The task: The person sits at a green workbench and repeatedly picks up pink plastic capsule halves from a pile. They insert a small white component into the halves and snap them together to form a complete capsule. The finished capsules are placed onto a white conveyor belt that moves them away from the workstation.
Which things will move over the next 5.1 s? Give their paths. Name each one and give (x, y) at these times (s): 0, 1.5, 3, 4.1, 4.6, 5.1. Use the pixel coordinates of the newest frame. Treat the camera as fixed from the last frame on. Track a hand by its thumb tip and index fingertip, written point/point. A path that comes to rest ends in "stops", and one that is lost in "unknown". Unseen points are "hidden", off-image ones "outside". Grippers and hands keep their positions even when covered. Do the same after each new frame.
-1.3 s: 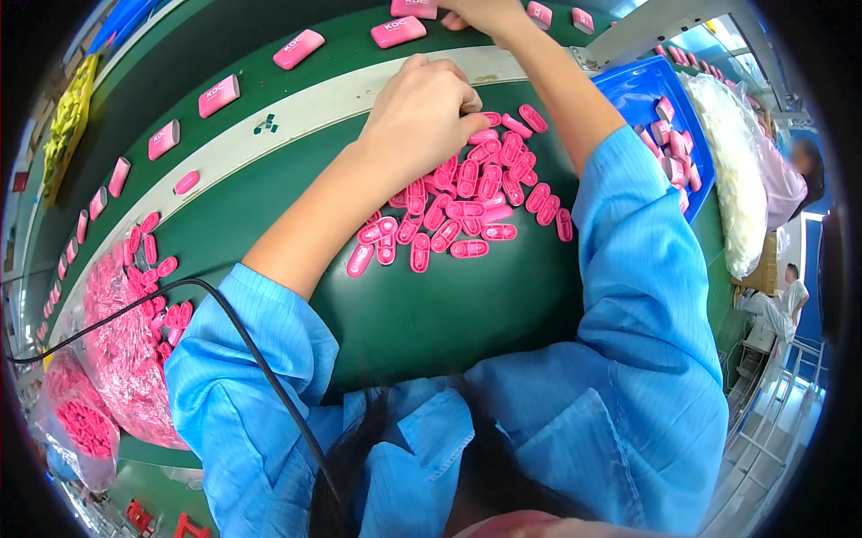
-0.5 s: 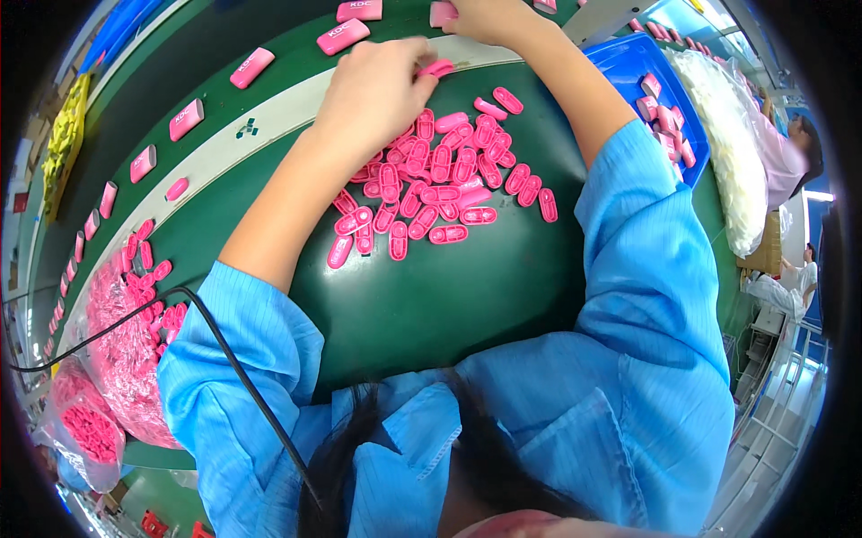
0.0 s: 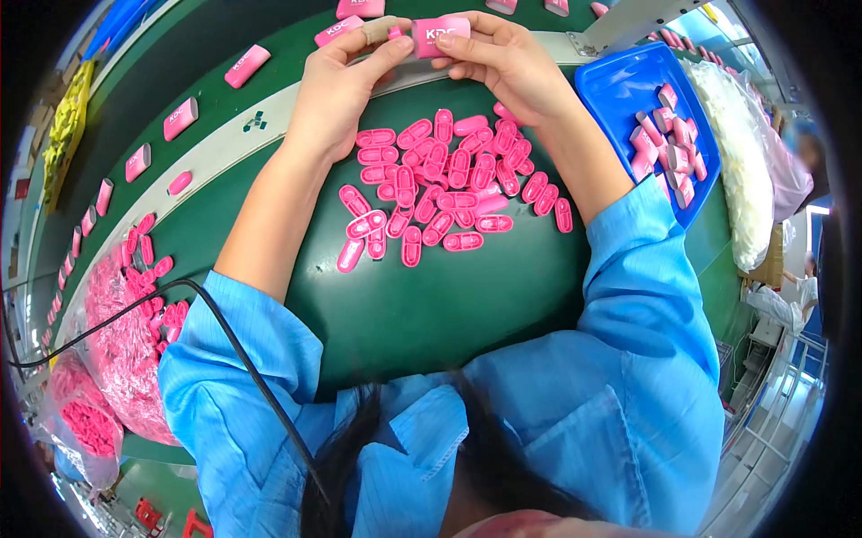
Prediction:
pink KDC casing: (440, 36) (298, 39) stops
pink KDC casing: hidden hidden (441, 45) (383, 9) stops
pink KDC casing: hidden hidden hidden (437, 4) (438, 41) (445, 41)
pink oval end cap: hidden (446, 121) (410, 43) hidden hidden hidden
pink oval end cap: hidden hidden hidden (421, 61) (404, 59) (398, 49)
left hand: (406, 45)/(403, 28) (449, 125)/(426, 105) (419, 54)/(407, 34) (433, 72)/(423, 52) (403, 57)/(401, 48) (396, 54)/(397, 41)
right hand: (447, 40)/(434, 28) outside (451, 54)/(442, 33) (447, 1)/(455, 1) (442, 41)/(434, 28) (434, 49)/(434, 36)

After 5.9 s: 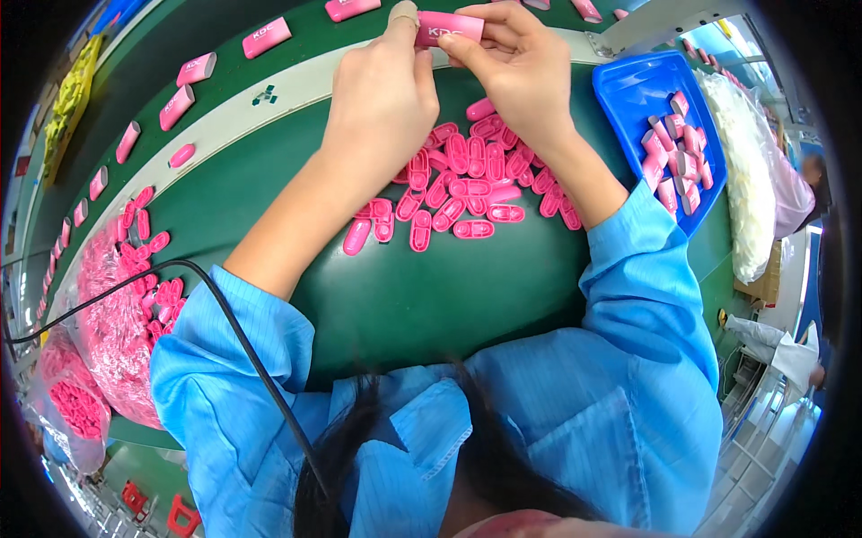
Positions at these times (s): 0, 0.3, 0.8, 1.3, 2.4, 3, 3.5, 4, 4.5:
pink KDC casing: (448, 30) (429, 2) (231, 69) stops
pink KDC casing: hidden hidden outside (449, 26) outside (306, 27) stops
pink KDC casing: hidden hidden hidden outside hidden (478, 16) (449, 39) (452, 43) (414, 1)
pink oval end cap: hidden (383, 109) (436, 66) (408, 18) hidden hidden hidden hidden hidden
pink oval end cap: hidden hidden hidden (405, 110) (405, 110) (423, 108) (414, 28) (422, 37) hidden
left hand: (421, 55)/(403, 7) (342, 95)/(358, 51) (432, 78)/(433, 50) (415, 29)/(415, 19) (424, 92)/(379, 72) (418, 114)/(422, 90) (420, 39)/(410, 25) (434, 51)/(419, 32) (399, 46)/(389, 4)
right hand: (449, 36)/(453, 18) outside outside (457, 29)/(448, 19) outside (480, 14)/(475, 7) (451, 44)/(447, 28) (462, 51)/(459, 28) (421, 8)/outside

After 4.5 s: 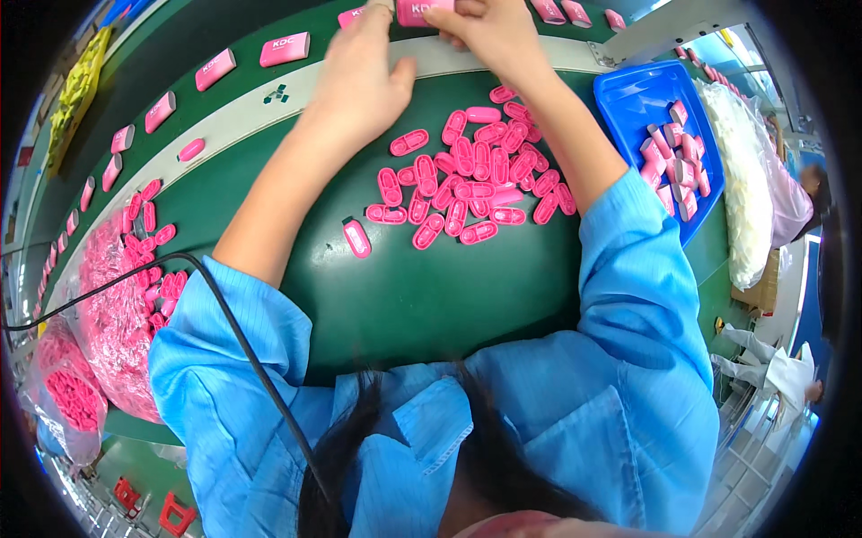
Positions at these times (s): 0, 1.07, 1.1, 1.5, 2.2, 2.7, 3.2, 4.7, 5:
pink KDC casing: (426, 9) outside stops
pink KDC casing: hidden (461, 44) (460, 47) (451, 49) (424, 1) (405, 0) stops
pink KDC casing: hidden (520, 7) (520, 7) (520, 7) (490, 5) (474, 4) (445, 23) (405, 1) (405, 1)
pink KDC casing: hidden hidden hidden hidden hidden hidden hidden (463, 7) (457, 35)
pink oval end cap: (408, 141) (419, 43) (419, 45) hidden hidden hidden hidden hidden hidden
pink oval end cap: hidden hidden hidden hidden hidden (432, 107) (406, 38) hidden hidden
pink oval end cap: hidden hidden hidden hidden hidden hidden (416, 114) (427, 86) (426, 56)
left hand: (408, 52)/(400, 10) (437, 55)/(430, 39) (438, 58)/(430, 40) (444, 67)/(425, 32) (378, 215)/(403, 163) (432, 115)/(443, 86) (413, 41)/(408, 21) (421, 98)/(418, 75) (428, 66)/(426, 47)
right hand: (431, 15)/(437, 5) (458, 52)/(452, 35) (457, 52)/(451, 34) (458, 56)/(460, 32) outside (486, 7)/outside (451, 23)/(447, 10) (460, 2)/(471, 2) (459, 40)/(452, 28)

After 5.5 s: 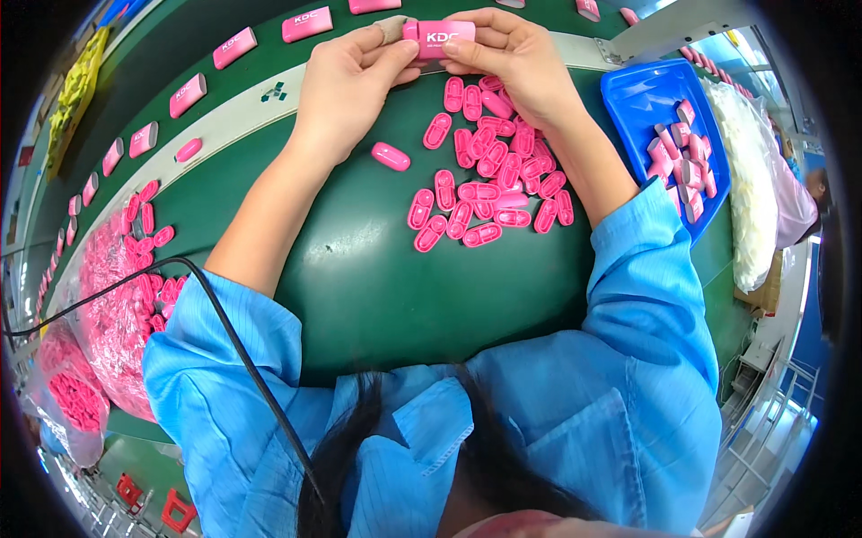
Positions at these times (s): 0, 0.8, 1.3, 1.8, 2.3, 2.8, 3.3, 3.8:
pink KDC casing: (446, 39) (437, 37) (435, 41) (392, 4) stops
pink KDC casing: hidden hidden hidden outside (465, 37) (455, 41) (436, 20) (279, 33)
pink oval end cap: (391, 156) (391, 156) (391, 156) (394, 158) (423, 25) hidden hidden hidden
pink oval end cap: (436, 130) (436, 130) (436, 130) (436, 130) (436, 130) (436, 130) (436, 130) (434, 107)
left hand: (415, 44)/(414, 27) (414, 45)/(404, 22) (415, 64)/(401, 31) (412, 164)/(376, 144) (428, 34)/(426, 21) (431, 49)/(420, 28) (432, 66)/(395, 6) (441, 112)/(437, 89)
right hand: (449, 43)/(441, 24) (450, 46)/(447, 21) (444, 44)/(437, 29) outside (468, 36)/(457, 25) (467, 45)/(459, 24) (441, 25)/(440, 9) outside

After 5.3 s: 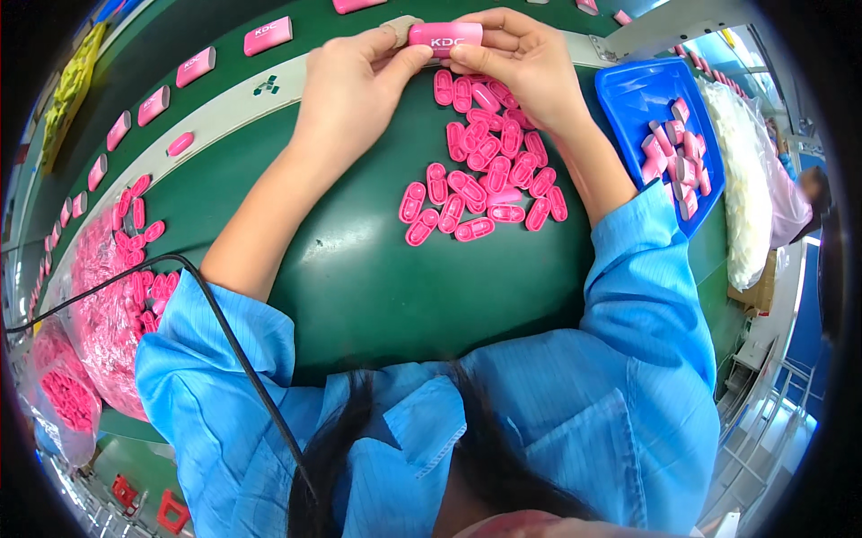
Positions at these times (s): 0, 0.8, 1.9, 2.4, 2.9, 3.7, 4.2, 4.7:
pink KDC casing: (446, 39) (294, 7) stops
pink KDC casing: hidden outside (439, 38) (447, 24) (392, 0) stops
pink KDC casing: hidden hidden hidden hidden outside (454, 42) (445, 44) outside
pink oval end cap: (443, 86) (445, 90) (413, 31) hidden hidden hidden hidden hidden
pink oval end cap: (462, 94) (462, 94) (462, 94) (462, 94) (467, 91) (420, 34) hidden hidden
left hand: (425, 46)/(415, 22) (425, 90)/(440, 75) (405, 43)/(403, 19) (423, 40)/outside (451, 99)/(456, 88) (424, 45)/(415, 22) (431, 64)/(420, 34) (448, 59)/(467, 38)
right hand: (454, 52)/(448, 30) outside (460, 33)/(450, 32) (456, 32)/(458, 17) outside (455, 45)/(445, 30) (453, 51)/(448, 29) outside

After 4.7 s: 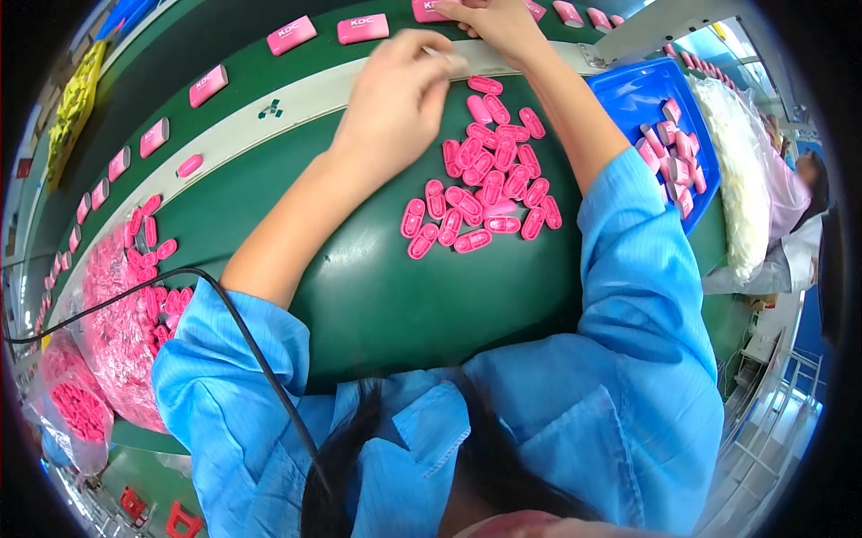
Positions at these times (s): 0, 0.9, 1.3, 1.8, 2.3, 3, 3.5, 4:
pink KDC casing: (434, 8) (412, 15) stops
pink KDC casing: hidden (459, 51) (458, 53) (453, 57) (451, 30) (428, 19) stops
pink KDC casing: hidden hidden hidden hidden hidden (497, 20) (467, 62) (464, 61)
pink oval end cap: (480, 109) (427, 58) (416, 46) (424, 50) hidden hidden hidden hidden
pink oval end cap: (485, 85) (485, 85) (485, 85) (485, 85) (485, 85) (448, 81) (437, 53) hidden
left hand: (445, 78)/(461, 58) (430, 57)/(432, 49) (421, 55)/(423, 46) (427, 65)/(413, 41) (439, 72)/(420, 18) (449, 91)/(457, 57) (444, 61)/(428, 37) (447, 77)/(430, 52)
right hand: (435, 11)/(439, 7) (456, 52)/(444, 27) (458, 55)/(451, 40) (460, 59)/(454, 43) (455, 33)/(456, 20) (499, 17)/(507, 4) (468, 69)/(460, 54) (464, 71)/(459, 48)

